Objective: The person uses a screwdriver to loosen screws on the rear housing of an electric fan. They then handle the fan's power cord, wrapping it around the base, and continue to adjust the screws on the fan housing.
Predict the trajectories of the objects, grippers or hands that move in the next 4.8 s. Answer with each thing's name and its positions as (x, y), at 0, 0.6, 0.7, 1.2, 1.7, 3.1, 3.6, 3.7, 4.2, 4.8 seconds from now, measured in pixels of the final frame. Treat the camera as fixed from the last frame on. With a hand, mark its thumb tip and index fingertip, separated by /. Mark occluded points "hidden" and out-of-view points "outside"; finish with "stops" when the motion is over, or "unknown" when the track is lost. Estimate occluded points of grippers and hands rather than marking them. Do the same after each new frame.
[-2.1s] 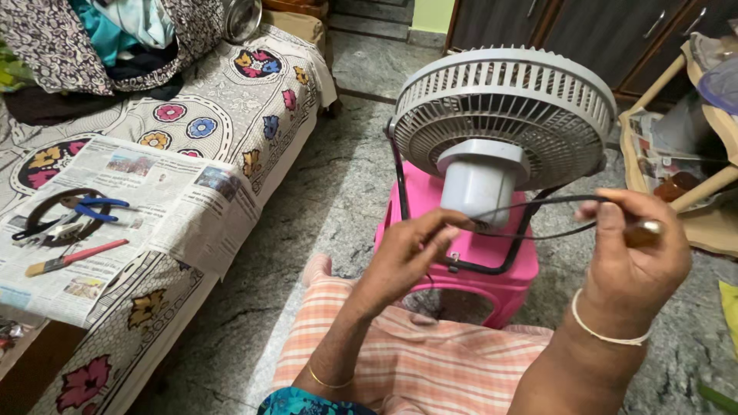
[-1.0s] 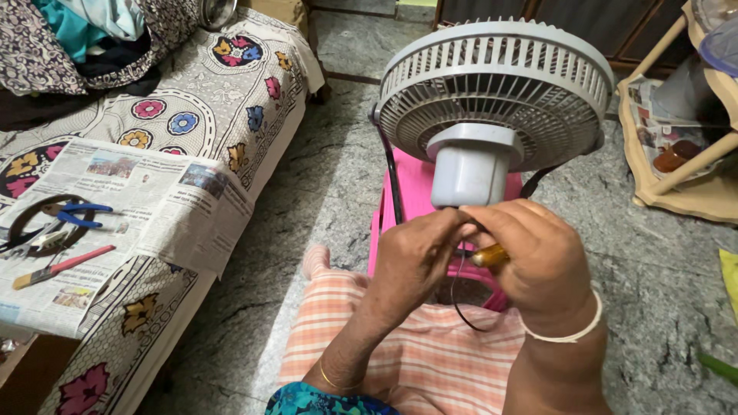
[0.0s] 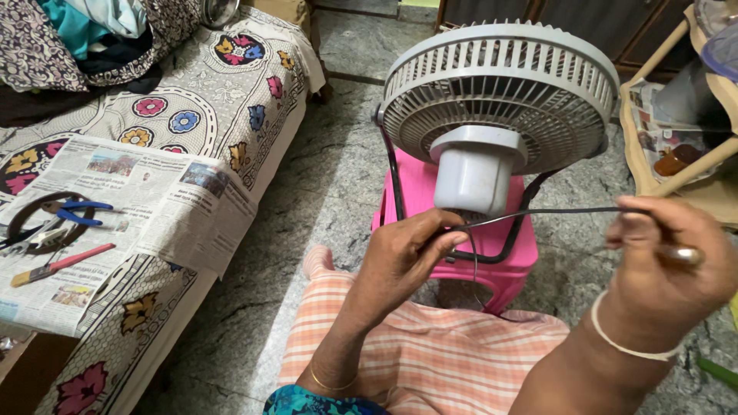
amber-handled screwdriver: (676, 254) (587, 278) (594, 280) (529, 293) (677, 263) (537, 261) (680, 247) (703, 245) (672, 245) (602, 237)
black power cord: (530, 212) (520, 201) (523, 205) (490, 245) (530, 207) (545, 188) (542, 186) (551, 174) (543, 224) (498, 196)
left hand: (462, 238)/(459, 223) (475, 245)/(475, 225) (474, 246)/(473, 226) (488, 257)/(488, 240) (451, 227)/(446, 214) (482, 238)/(488, 224) (441, 197)/(436, 191) (453, 203)/(451, 193) (501, 278)/(520, 246) (436, 201)/(449, 176)
right hand: (619, 211)/(623, 206) (533, 240)/(572, 213) (538, 235)/(575, 215) (493, 265)/(500, 236) (611, 230)/(633, 214) (496, 229)/(513, 211) outside/(718, 232) outside/(724, 236) (641, 213)/(654, 209) (565, 198)/(590, 161)

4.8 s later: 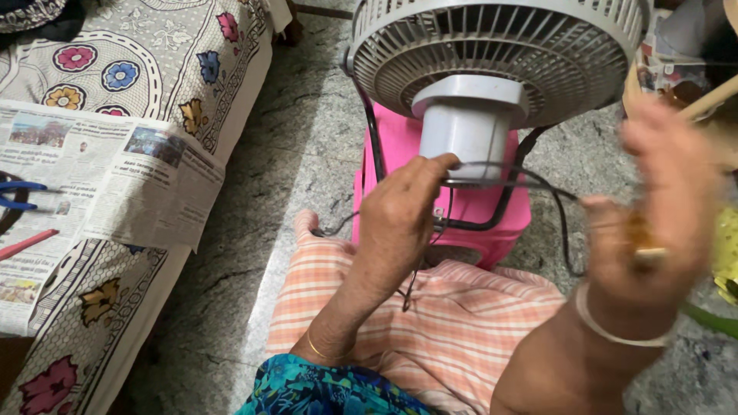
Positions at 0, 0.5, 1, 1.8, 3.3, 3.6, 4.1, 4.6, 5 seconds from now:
amber-handled screwdriver: (641, 236) (417, 249) (628, 197) (703, 236) (368, 275) (491, 214) (498, 195) (458, 199) (620, 185)
black power cord: (507, 179) (388, 198) (596, 184) (576, 193) (299, 189) (389, 180) (435, 179) (399, 196) (376, 163)
left hand: (432, 184)/(449, 156) (369, 179)/(387, 170) (436, 172)/(432, 130) (467, 194)/(480, 188) (254, 166)/(247, 144) (430, 215)/(407, 145) (450, 164)/(455, 150) (382, 136)/(399, 142) (395, 138)/(391, 142)
right hand: (598, 188)/(630, 138) (394, 250)/(381, 190) (675, 179)/(670, 165) (682, 177)/(664, 170) (380, 281)/(377, 263) (472, 218)/(473, 213) (470, 200)/(480, 185) (449, 212)/(450, 198) (584, 184)/(589, 164)

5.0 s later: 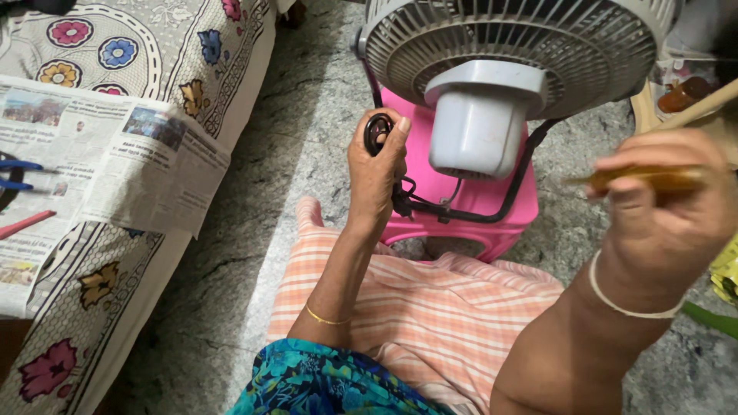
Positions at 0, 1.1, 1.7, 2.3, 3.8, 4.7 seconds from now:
amber-handled screwdriver: (646, 179) (569, 98) (599, 82) (611, 85) (599, 91) (611, 107)
black power cord: (384, 150) (411, 150) (407, 143) (404, 140) (404, 139) (466, 156)
left hand: (405, 125)/(400, 128) (435, 143)/(431, 143) (432, 135)/(421, 111) (428, 135)/(419, 108) (426, 135)/(419, 109) (469, 150)/(482, 96)
right hand: (610, 177)/(612, 156) (537, 99)/(548, 92) (562, 74)/(581, 71) (577, 74)/(597, 74) (558, 70)/(576, 65) (570, 89)/(590, 87)

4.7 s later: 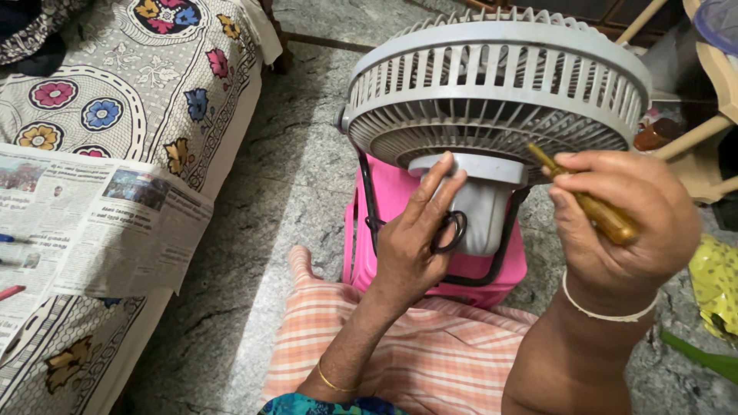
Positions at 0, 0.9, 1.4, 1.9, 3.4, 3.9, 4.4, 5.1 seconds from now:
amber-handled screwdriver: (588, 201) (588, 197) (608, 193) (643, 196) (684, 195) (679, 197) (659, 192) (678, 190)
grey electric table fan: (484, 135) (498, 134) (501, 135) (500, 135) (499, 133) (503, 132) (498, 140) (493, 139)
right hand: (546, 179)/(566, 180) (558, 184)/(574, 181) (567, 175)/(583, 174) (595, 159)/(612, 165) (629, 161)/(655, 165) (630, 172)/(642, 178) (614, 162)/(628, 165) (642, 172)/(659, 164)

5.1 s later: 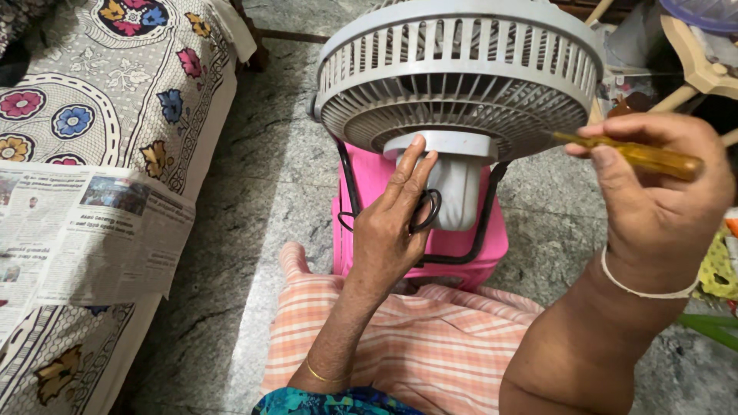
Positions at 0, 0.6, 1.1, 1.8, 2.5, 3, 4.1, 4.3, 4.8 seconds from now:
amber-handled screwdriver: (634, 154) (643, 159) (579, 156) (550, 158) (610, 149) (581, 173) (605, 150) (559, 162) (502, 158)
black power cord: (424, 212) (419, 213) (404, 218) (407, 217) (413, 217) (410, 213) (422, 209) (419, 214) (355, 216)
right hand: (601, 140)/(616, 131) (604, 143)/(616, 139) (572, 157)/(586, 137) (533, 160)/(552, 153) (590, 127)/(595, 134) (569, 166)/(583, 155) (583, 138)/(599, 137) (537, 162)/(554, 148) (468, 159)/(493, 142)

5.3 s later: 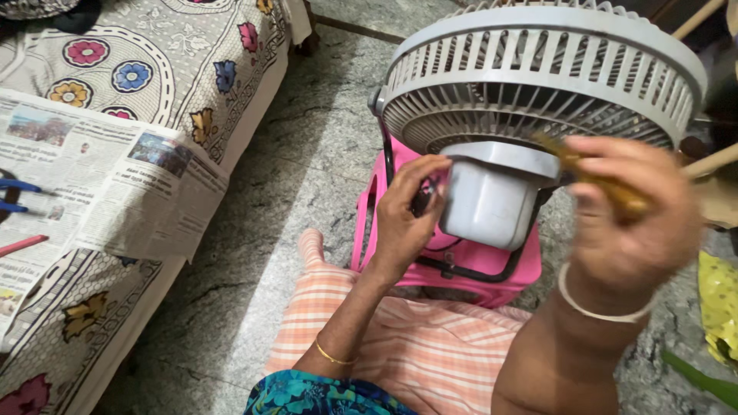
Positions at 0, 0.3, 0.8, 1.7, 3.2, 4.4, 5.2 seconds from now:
amber-handled screwdriver: (600, 181) (682, 187) (689, 180) (701, 169) (701, 181) (673, 188) (701, 169)
black power cord: (423, 202) (410, 204) (461, 253) stops
grey electric table fan: (525, 122) (525, 122) (527, 123) (542, 133) (540, 127) (533, 127) (533, 127)
left hand: (445, 188)/(444, 164) (417, 180)/(424, 175) (399, 173)/(391, 156) (525, 137)/(506, 59) (500, 156)/(497, 137) (517, 176)/(520, 133) (516, 173)/(516, 135)
right hand: (578, 183)/(597, 166) (673, 196)/(673, 185) (687, 170)/(694, 159) (669, 163)/(681, 158) (643, 177)/(668, 173) (624, 165)/(647, 171) (728, 170)/(720, 166)

